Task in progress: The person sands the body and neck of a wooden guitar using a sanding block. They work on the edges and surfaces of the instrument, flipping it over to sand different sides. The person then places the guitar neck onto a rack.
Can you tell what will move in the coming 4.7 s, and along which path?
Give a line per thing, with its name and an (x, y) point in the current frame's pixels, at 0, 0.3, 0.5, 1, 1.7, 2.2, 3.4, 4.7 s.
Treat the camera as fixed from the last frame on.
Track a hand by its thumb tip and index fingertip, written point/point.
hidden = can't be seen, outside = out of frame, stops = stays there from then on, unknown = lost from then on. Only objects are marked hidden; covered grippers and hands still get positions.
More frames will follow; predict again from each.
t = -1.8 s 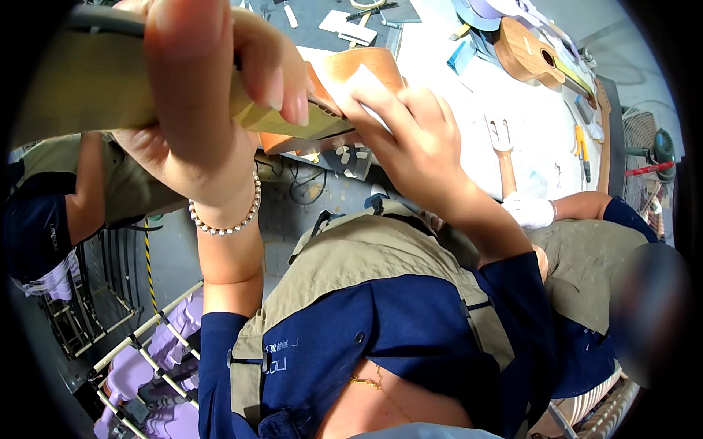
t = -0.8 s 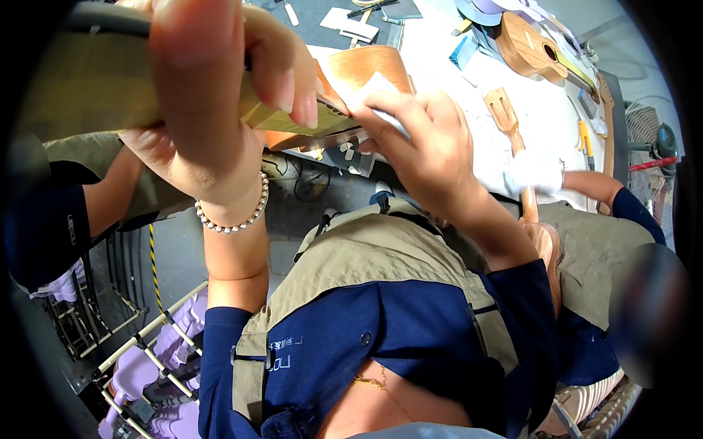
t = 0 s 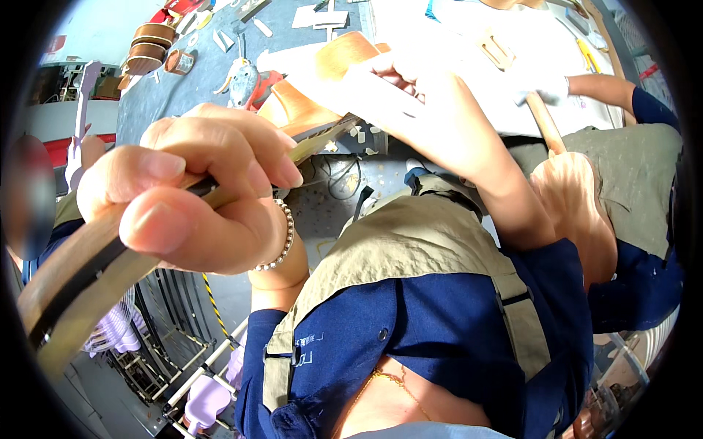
wooden guitar with taped fretboard: (311, 110) (326, 126) (328, 135) (308, 139) (301, 124) (261, 106) (252, 73) (204, 38)
pale grey sanding block: (357, 90) (345, 86) (338, 87) (330, 87) (359, 92) (334, 80) (336, 70) (338, 63)
left hand: (123, 284)/(162, 134) (147, 296)/(197, 154) (143, 301)/(201, 168) (128, 290)/(189, 142) (93, 304)/(139, 155) (78, 218)/(124, 97) (75, 152)/(153, 34) (78, 117)/(146, 55)
right hand: (362, 99)/(361, 78) (344, 92)/(362, 83) (349, 97)/(367, 92) (331, 81)/(358, 97) (363, 132)/(355, 93) (359, 113)/(325, 80) (360, 102)/(322, 70) (354, 119)/(317, 68)

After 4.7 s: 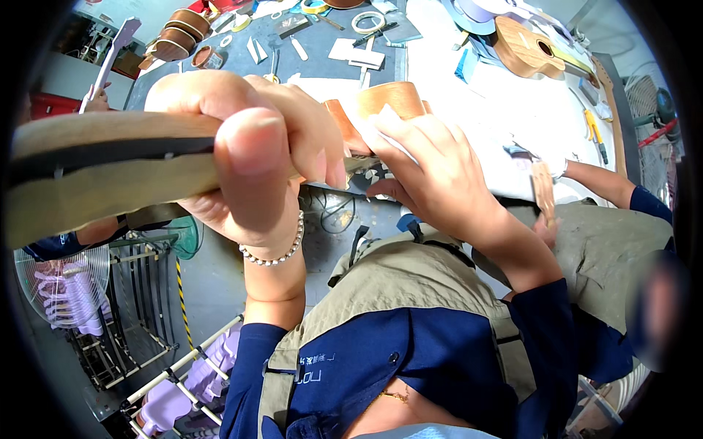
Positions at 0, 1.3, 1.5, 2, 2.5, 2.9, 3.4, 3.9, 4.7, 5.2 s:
wooden guitar with taped fretboard: (354, 134) (350, 145) (358, 141) (377, 148) (395, 113) (356, 103) (363, 75) (354, 71) (357, 64) (361, 57)
pale grey sanding block: (387, 130) (370, 119) (389, 135) (428, 162) (507, 158) (432, 171) (394, 154) (366, 136) (354, 124) (361, 121)
left hand: (165, 156)/(260, 103) (158, 208)/(258, 127) (153, 168)/(250, 102) (203, 117)/(275, 113) unknown
right hand: (386, 183)/(370, 133) (384, 158)/(366, 126) (392, 168)/(381, 145) (420, 205)/(415, 163) (494, 170)/(486, 136) (432, 194)/(412, 157) (393, 180)/(379, 143) (362, 159)/(356, 119) (371, 139)/(357, 112) (383, 144)/(370, 122)

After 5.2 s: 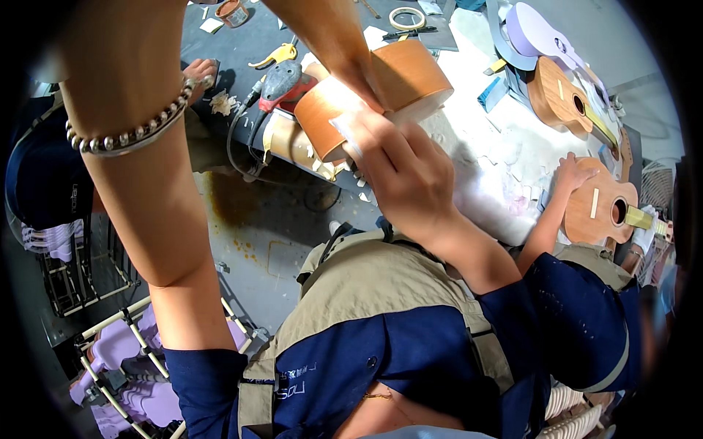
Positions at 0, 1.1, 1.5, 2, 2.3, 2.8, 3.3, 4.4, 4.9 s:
wooden guitar with taped fretboard: (360, 77) (366, 82) (366, 86) (372, 88) (375, 86) (371, 79) (384, 86) (476, 87) (466, 61)
pale grey sanding block: (351, 132) (362, 129) (360, 137) (358, 134) (359, 135) (359, 134) (373, 161) (462, 115) (470, 95)
right hand: (368, 161)/(359, 137) (373, 158)/(373, 134) (381, 156)/(368, 126) (378, 157)/(372, 128) (378, 160)/(367, 130) (382, 161)/(371, 135) (383, 183)/(381, 155) (448, 121)/(458, 93) (451, 107)/(457, 82)

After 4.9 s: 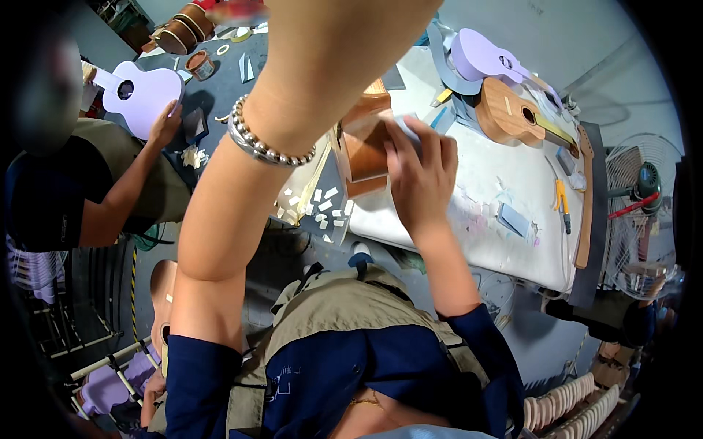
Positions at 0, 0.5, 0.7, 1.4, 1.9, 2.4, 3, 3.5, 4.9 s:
wooden guitar with taped fretboard: (360, 119) (360, 108) (359, 116) (350, 113) (352, 117) (356, 107) (353, 104) (348, 103) (345, 108)
pale grey sanding block: (406, 134) (407, 129) (407, 121) (413, 125) (409, 128) (409, 119) (410, 119) (403, 119) (435, 134)
right hand: (391, 148)/(392, 124) (394, 143)/(394, 120) (391, 135)/(389, 110) (398, 145)/(393, 122) (397, 153)/(390, 130) (397, 140)/(392, 117) (398, 140)/(391, 115) (395, 145)/(387, 121) (427, 123)/(436, 115)

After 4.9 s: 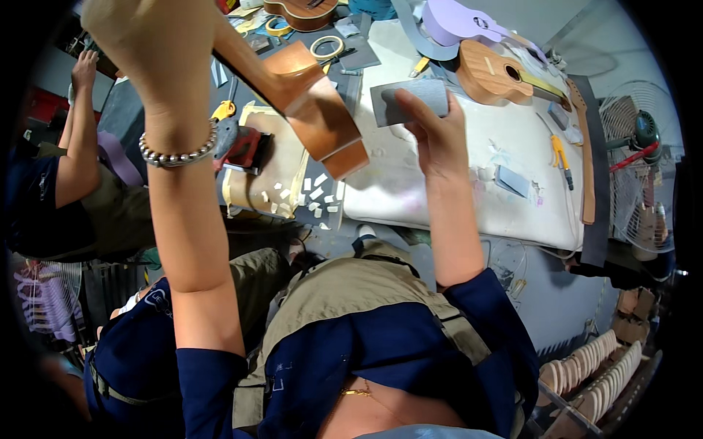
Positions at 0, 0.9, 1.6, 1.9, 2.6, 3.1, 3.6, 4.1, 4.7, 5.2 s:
wooden guitar with taped fretboard: (294, 90) (277, 57) (282, 42) (289, 44) (292, 36) (294, 37) (295, 35) (301, 32) (304, 40) (310, 26)
pale grey sanding block: (409, 102) (351, 91) (342, 75) (344, 72) (353, 86) (356, 77) (361, 83) (350, 68) (375, 81) (353, 66)
right hand: (397, 92)/(407, 83) (357, 110)/(338, 82) (349, 90)/(334, 67) (350, 86)/(335, 62) (358, 101)/(344, 78) (357, 93)/(336, 70) (369, 98)/(348, 81) (366, 83)/(343, 68) (384, 100)/(363, 84) (361, 87)/(342, 73)

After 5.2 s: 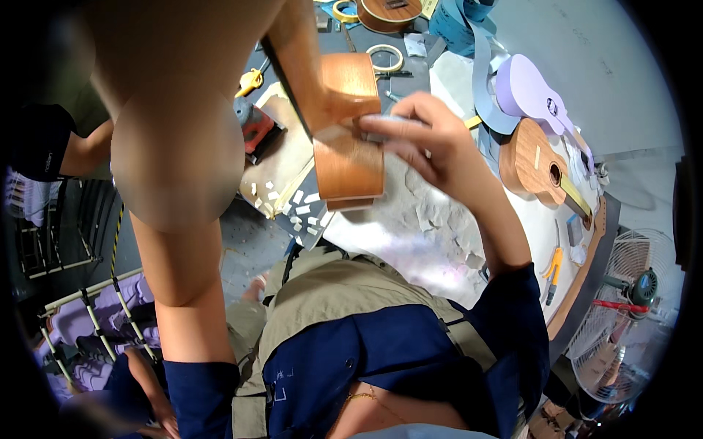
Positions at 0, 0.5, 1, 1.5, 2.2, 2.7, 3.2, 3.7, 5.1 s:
wooden guitar with taped fretboard: (332, 110) (316, 136) (194, 338) (110, 303) (105, 272) (100, 289) (104, 298) (114, 286) (108, 347)
pale grey sanding block: (391, 125) (442, 181) (373, 198) (295, 187) (289, 162) (290, 156) (287, 137) (293, 139) (295, 187)
right hand: (388, 154)/(373, 131) (446, 194)/(429, 167) (345, 205)/(352, 182) (291, 214)/(271, 182) (285, 211)/(270, 164) (281, 208)/(269, 156) (286, 178)/(273, 134) (293, 185)/(277, 135) (288, 184)/(308, 170)

